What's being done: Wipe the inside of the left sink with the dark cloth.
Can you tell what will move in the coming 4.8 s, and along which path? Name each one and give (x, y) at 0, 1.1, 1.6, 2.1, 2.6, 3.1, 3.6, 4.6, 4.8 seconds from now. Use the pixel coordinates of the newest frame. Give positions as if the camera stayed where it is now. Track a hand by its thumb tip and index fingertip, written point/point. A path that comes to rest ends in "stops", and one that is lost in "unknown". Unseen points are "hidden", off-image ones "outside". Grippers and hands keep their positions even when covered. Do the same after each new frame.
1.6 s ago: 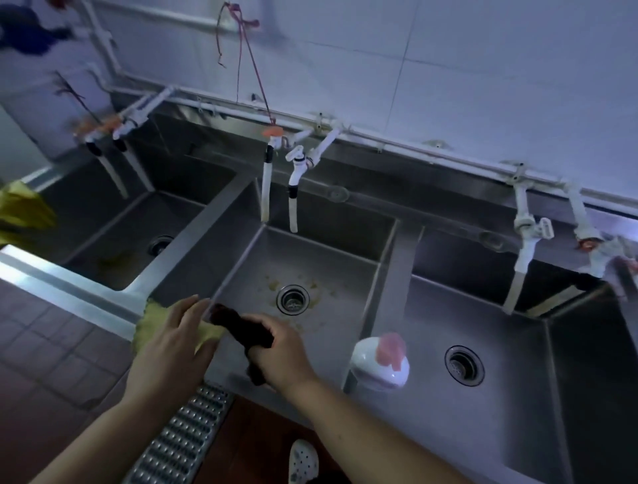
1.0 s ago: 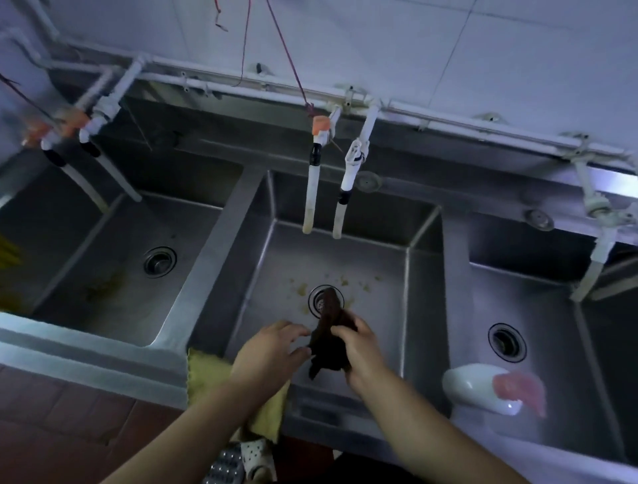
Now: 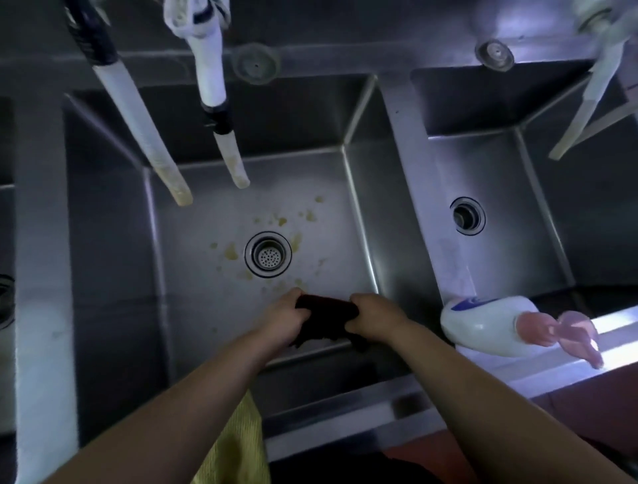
dark brown cloth: (326, 318) (349, 284) (331, 179) (329, 266) (322, 198) (247, 220) (306, 212) (281, 250) (279, 249)
left hand: (307, 313)/(312, 307) (237, 326)/(211, 274) (232, 327)/(211, 274) (233, 326)/(208, 273) (233, 325)/(208, 273) (233, 325)/(209, 274) (234, 325)/(209, 272) (246, 270)/(255, 243) (250, 272)/(256, 245)
right hand: (347, 327)/(351, 317) (318, 270)/(361, 270) (300, 191)/(322, 166) (294, 287)/(317, 253) (283, 214)/(313, 182) (221, 241)/(220, 211) (281, 231)/(289, 200) (261, 268)/(262, 250) (256, 273)/(257, 250)

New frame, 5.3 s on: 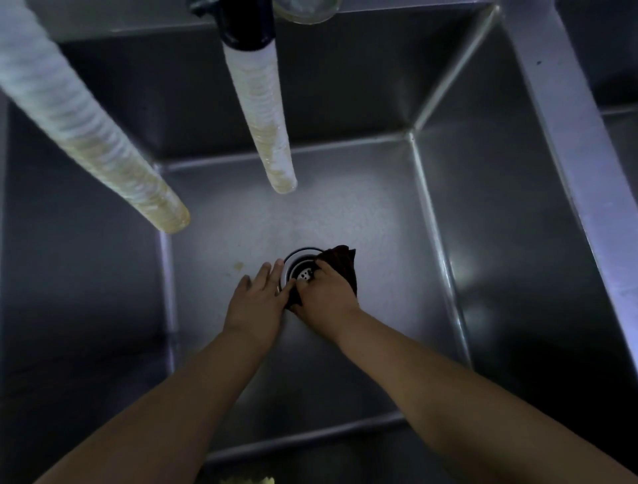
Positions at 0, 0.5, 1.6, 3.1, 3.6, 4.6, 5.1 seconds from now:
dark brown cloth: (329, 273) (326, 272) (407, 224) (382, 222) (323, 194) (265, 170) (180, 181)
left hand: (279, 304)/(294, 269) (280, 302)/(294, 268) (279, 307)/(298, 270) (279, 309)/(295, 267) (102, 407)/(102, 386) (115, 401)/(88, 421) (108, 408)/(89, 418)
right hand: (286, 298)/(297, 273) (297, 294)/(297, 276) (370, 247)/(399, 208) (360, 255)/(377, 215) (292, 226)/(314, 180) (240, 202)/(258, 161) (168, 217)/(166, 174)

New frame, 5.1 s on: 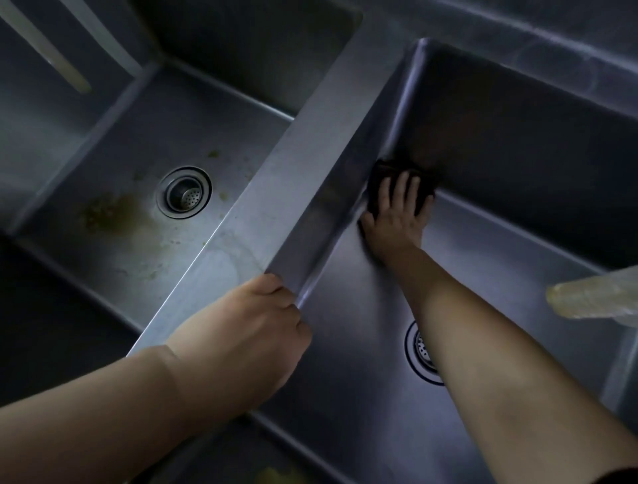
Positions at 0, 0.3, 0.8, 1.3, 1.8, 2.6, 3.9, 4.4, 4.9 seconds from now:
dark brown cloth: (397, 192) (361, 236) (284, 403) outside (340, 309) (351, 439) (546, 425) (553, 440) (560, 456)
left hand: (282, 350)/(274, 350) (291, 341)/(278, 348) (295, 351)/(274, 356) (289, 337)/(273, 346) (290, 339)/(271, 347) (283, 340)/(267, 348) (286, 339)/(271, 346) (281, 352)/(267, 356) (313, 347)/(284, 354)
right hand: (365, 212)/(389, 179) (336, 270)/(345, 227) (293, 452)/(266, 420) outside (334, 351)/(327, 306) outside/(333, 451) (495, 414)/(547, 406) unknown

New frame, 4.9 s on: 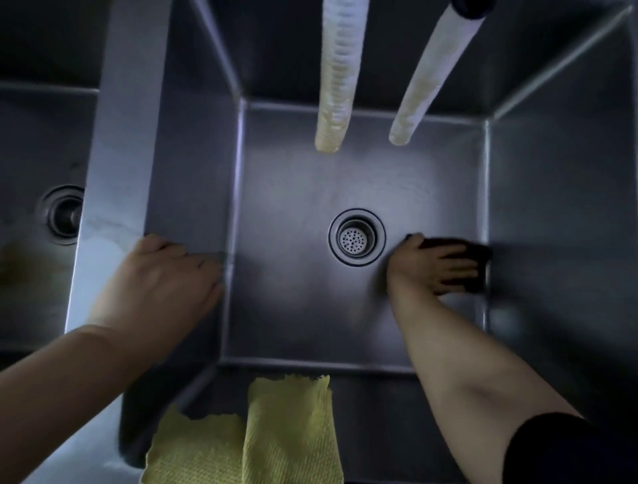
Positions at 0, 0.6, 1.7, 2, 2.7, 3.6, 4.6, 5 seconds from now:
dark brown cloth: (451, 263) (303, 231) (360, 149) (411, 236) (117, 444) outside outside outside
left hand: (217, 271)/(198, 288) (203, 274)/(190, 285) (180, 283)/(185, 294) (177, 312)/(178, 310) outside unknown
right hand: (423, 241)/(462, 249) (310, 269)/(292, 237) (342, 163)/(349, 133) (398, 248)/(401, 216) (88, 435)/(83, 374) outside outside/(1, 273) outside

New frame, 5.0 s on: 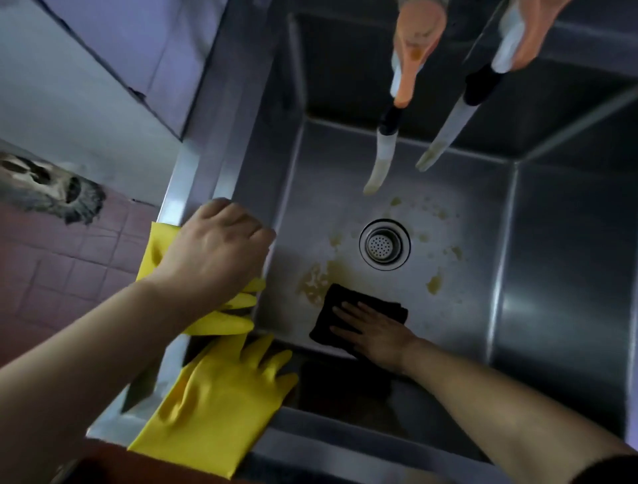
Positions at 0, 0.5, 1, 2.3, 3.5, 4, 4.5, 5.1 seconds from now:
dark brown cloth: (354, 319) (330, 210) (313, 254) (328, 147) (426, 229) (368, 242) (411, 246) (400, 248)
left hand: (254, 244)/(255, 240) (257, 231)/(246, 232) (253, 225)/(237, 234) (255, 226)/(238, 231) (309, 295)/(305, 254) (318, 307)/(306, 255) (316, 298)/(305, 256) (331, 279)/(343, 246)
right hand: (353, 340)/(331, 322) (317, 234)/(309, 210) (299, 283)/(290, 255) (308, 158)/(306, 132) (400, 228)/(420, 204) (357, 267)/(348, 239) (403, 264)/(403, 244) (371, 254)/(372, 255)

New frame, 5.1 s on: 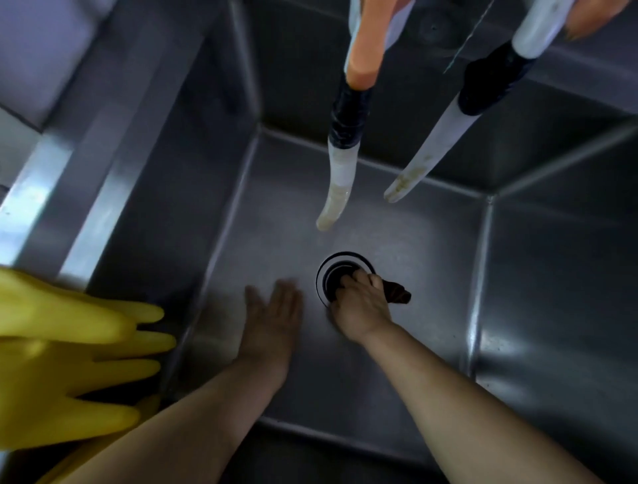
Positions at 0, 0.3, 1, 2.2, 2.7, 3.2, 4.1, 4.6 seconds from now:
dark brown cloth: (367, 287) (368, 284) (369, 287) (404, 322) (366, 209) (326, 177) (426, 251) (421, 377)
left hand: (281, 326)/(298, 284) (304, 308)/(334, 265) (302, 319)/(337, 262) (306, 318)/(331, 255) (303, 331)/(300, 260) (301, 333)/(299, 260) (304, 336)/(299, 262) (309, 343)/(302, 263)
right hand: (332, 295)/(334, 294) (337, 297)/(329, 285) (314, 298)/(337, 287) (384, 339)/(388, 330) (341, 215)/(358, 187) (294, 179)/(295, 146) (405, 245)/(435, 232) (388, 359)/(424, 370)

